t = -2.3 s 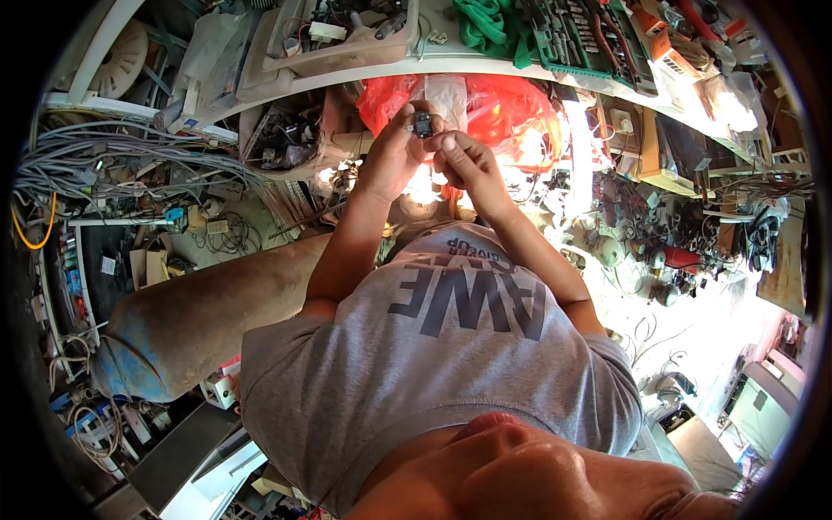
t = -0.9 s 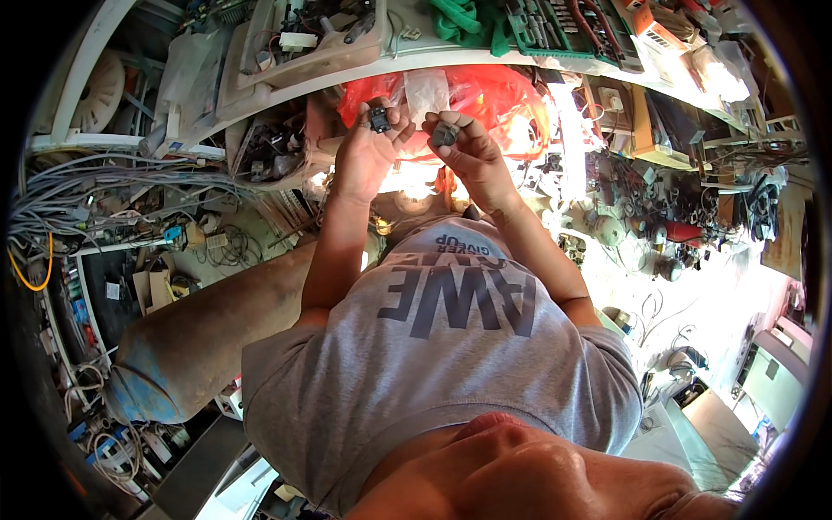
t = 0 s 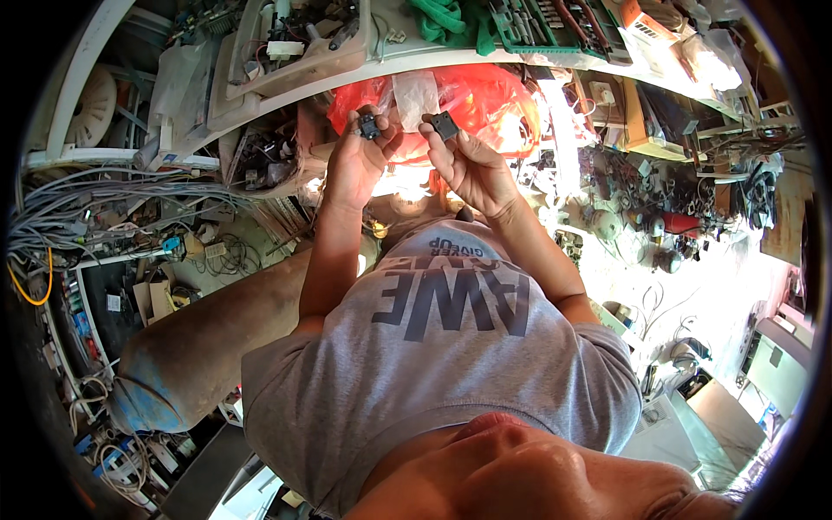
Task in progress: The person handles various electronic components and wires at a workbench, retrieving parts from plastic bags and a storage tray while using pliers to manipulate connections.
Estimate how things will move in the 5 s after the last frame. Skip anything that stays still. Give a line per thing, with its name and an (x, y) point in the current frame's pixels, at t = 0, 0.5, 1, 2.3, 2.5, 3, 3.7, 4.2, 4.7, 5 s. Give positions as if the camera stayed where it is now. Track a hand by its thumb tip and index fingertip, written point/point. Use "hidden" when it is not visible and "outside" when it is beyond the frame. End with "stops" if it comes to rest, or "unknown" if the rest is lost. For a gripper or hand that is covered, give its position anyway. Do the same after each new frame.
small black relay with metal terminals: (368, 126) (365, 132) (340, 169) (277, 169) (313, 161) hidden hidden hidden hidden hidden
black square electrical component: (443, 126) (415, 123) (334, 164) hidden hidden hidden (521, 64) hidden hidden hidden
clear plastic bag: hidden outside outside outside outside outside outside outside outside (382, 30)
left hand: (348, 116)/(373, 112) (344, 128)/(364, 121) (319, 153)/(334, 146) (265, 160)/(279, 161) (296, 149)/(310, 149) (415, 163)/(401, 123) (407, 150)/(404, 134) (401, 159)/(397, 147) (403, 167)/(398, 152) (400, 124)/(389, 103)
right hand: (465, 132)/(433, 122) (425, 132)/(417, 115) (341, 175)/(333, 149) (351, 192)/(344, 179) (350, 183)/(346, 168) (419, 134)/(397, 139) (519, 37)/(509, 31) outside outside (440, 38)/(425, 31)

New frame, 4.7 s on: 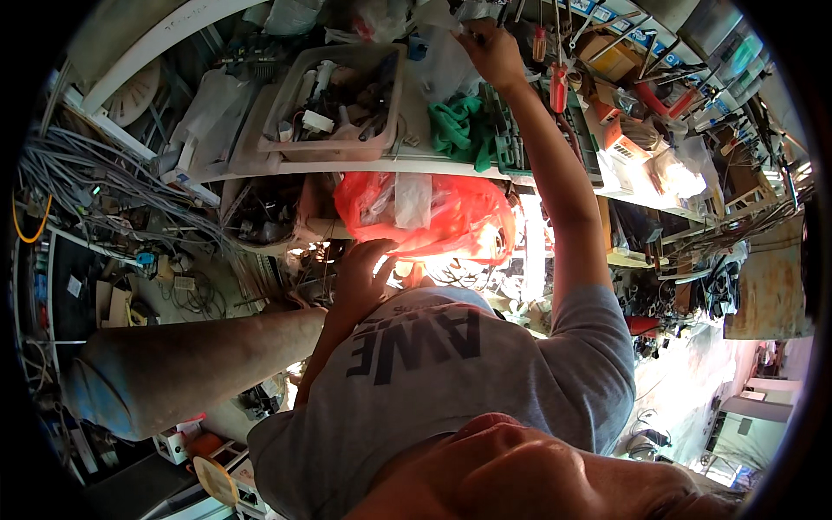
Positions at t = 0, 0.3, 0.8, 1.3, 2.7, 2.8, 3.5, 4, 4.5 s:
black square electrical component: hidden hidden (471, 161) hidden hidden hidden (393, 218) (457, 227) hidden
clear plastic bag: (447, 62) (407, 137) (420, 150) (439, 72) (333, 91) (295, 116) (282, 147) (391, 229) (420, 277)
left hand: (393, 258)/(391, 245) (400, 221)/(393, 200) (406, 166)/(407, 170) (424, 85)/(429, 52) (345, 26)/(327, 25) (286, 33)/(322, 18) (243, 66)/(274, 35) (378, 190)/(378, 185) (387, 262)/(384, 269)
right hand: (455, 38)/(463, 30) (449, 153)/(439, 145) (443, 175)/(446, 143) (455, 29)/(452, 28) (349, 174)/(346, 156) (334, 223)/(317, 204) (380, 183)/(382, 199) (471, 180)/(427, 187) (455, 248)/(461, 252)

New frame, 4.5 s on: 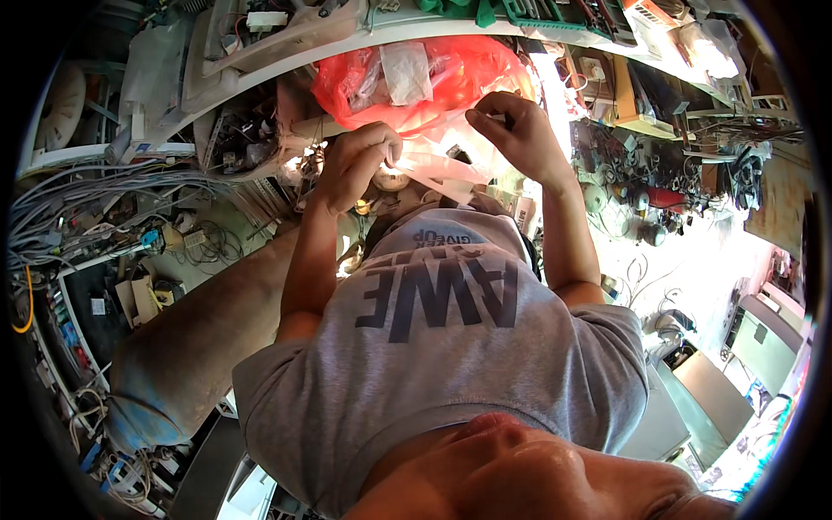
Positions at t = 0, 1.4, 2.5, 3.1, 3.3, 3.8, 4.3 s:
clear plastic bag: (437, 157) (459, 166) (458, 145) (474, 12) outside outside outside
left hand: (391, 147)/(389, 157) (422, 159)/(442, 159) (395, 132)/(428, 127) (395, 131)/(417, 92) (302, 149)/(335, 128) (298, 140)/(313, 124) (219, 7)/outside
right hand: (473, 117)/(481, 120) (539, 158)/(532, 150) (527, 137)/(532, 114) outside outside outside (416, 1)/outside

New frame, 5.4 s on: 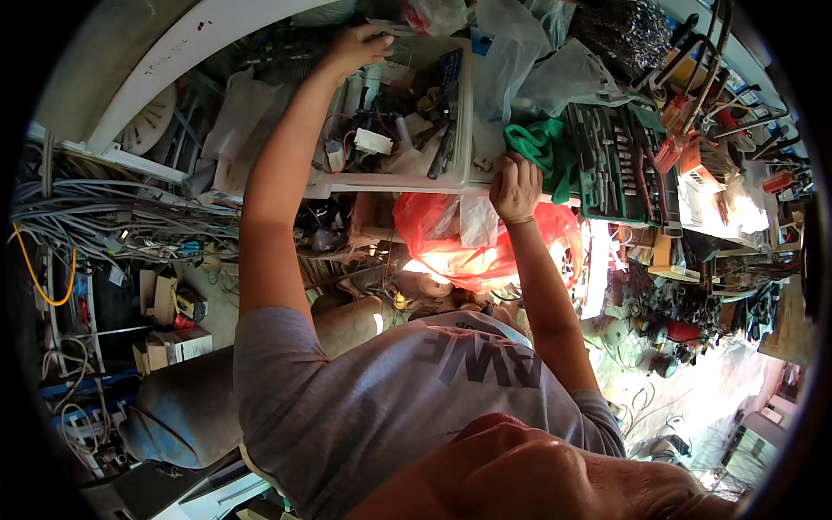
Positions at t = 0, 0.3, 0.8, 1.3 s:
small component with looped wire: (382, 36) (380, 68) (459, 170) (560, 278)
left hand: (392, 40)/(392, 31) (375, 61)/(374, 60) (446, 169)/(445, 154) (552, 289)/(547, 276)
right hand: (503, 168)/(501, 159) (501, 168)/(501, 155) (522, 234)/(510, 221) (585, 273)/(572, 259)

